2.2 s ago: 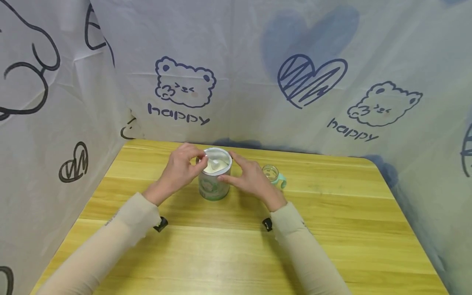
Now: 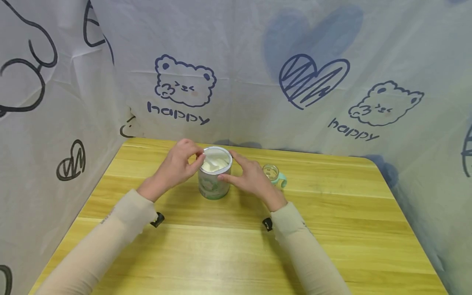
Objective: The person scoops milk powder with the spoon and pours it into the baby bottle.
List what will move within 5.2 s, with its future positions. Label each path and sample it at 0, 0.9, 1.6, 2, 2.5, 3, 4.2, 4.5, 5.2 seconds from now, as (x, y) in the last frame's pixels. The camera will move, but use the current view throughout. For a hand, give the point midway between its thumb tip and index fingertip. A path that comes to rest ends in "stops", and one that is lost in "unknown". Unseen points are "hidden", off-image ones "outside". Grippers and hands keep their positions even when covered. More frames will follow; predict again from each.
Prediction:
white plastic measuring spoon: (209, 162) (210, 165) (208, 158) (206, 154) (207, 150) (222, 149) (258, 157) (261, 159) (263, 160)
left hand: (204, 156) (208, 160) (197, 147) (191, 143) (191, 141) (205, 140) (243, 148) (247, 149) (249, 151)

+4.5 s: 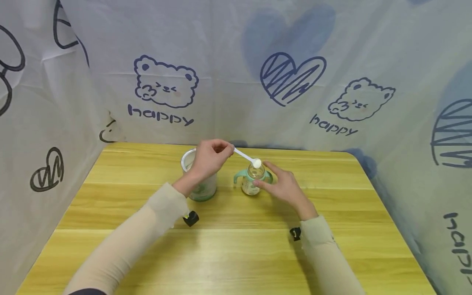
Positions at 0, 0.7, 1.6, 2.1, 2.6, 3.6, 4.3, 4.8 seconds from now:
white plastic measuring spoon: (247, 157) (249, 159) (250, 164) (250, 169) (250, 170) (250, 170) (247, 161) (238, 152)
left hand: (232, 148) (234, 150) (242, 165) (240, 172) (240, 173) (238, 175) (234, 159) (222, 145)

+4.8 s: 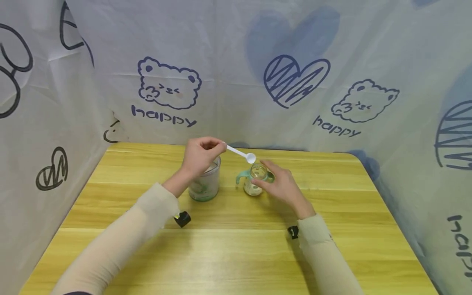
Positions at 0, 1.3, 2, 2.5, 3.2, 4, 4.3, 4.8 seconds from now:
white plastic measuring spoon: (240, 153) (193, 154) (194, 162) (196, 163) (203, 168) (196, 163) (195, 161) (193, 157)
left hand: (225, 146) (176, 149) (185, 158) (190, 163) (199, 169) (186, 154) (182, 152) (177, 148)
right hand: (254, 169) (213, 165) unknown

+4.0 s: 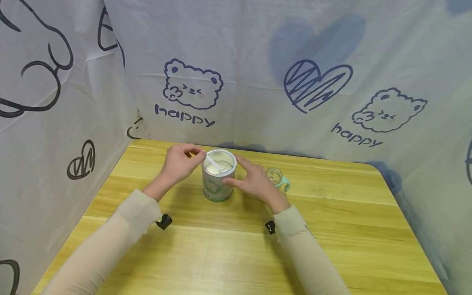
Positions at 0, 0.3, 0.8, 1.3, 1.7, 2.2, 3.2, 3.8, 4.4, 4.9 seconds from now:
white plastic measuring spoon: (214, 163) (213, 161) (211, 157) (208, 157) (210, 157) (216, 153) (236, 150) (251, 153) (262, 158) (265, 160)
left hand: (205, 154) (201, 151) (196, 148) (193, 151) (194, 150) (198, 147) (219, 143) (233, 146) (245, 150) (250, 150)

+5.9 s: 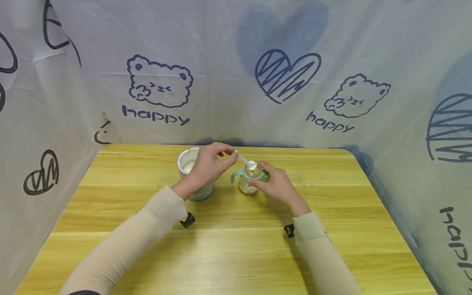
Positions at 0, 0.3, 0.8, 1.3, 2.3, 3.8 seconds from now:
white plastic measuring spoon: (246, 161) (247, 164) (249, 167) (248, 171) (233, 154) (189, 154)
left hand: (236, 154) (239, 163) (239, 171) (237, 176) (217, 148) (174, 147)
right hand: (248, 170) (248, 170) (249, 169) (249, 169) (245, 165) (204, 164)

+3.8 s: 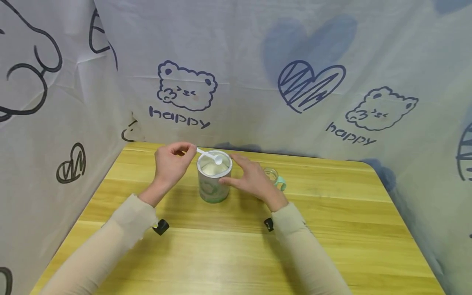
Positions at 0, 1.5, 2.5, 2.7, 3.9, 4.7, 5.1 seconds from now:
white plastic measuring spoon: (209, 156) (217, 169) (213, 168) (211, 167) (209, 165) (210, 167) (209, 161)
left hand: (196, 148) (215, 168) (210, 162) (206, 159) (206, 161) (206, 161) (199, 152)

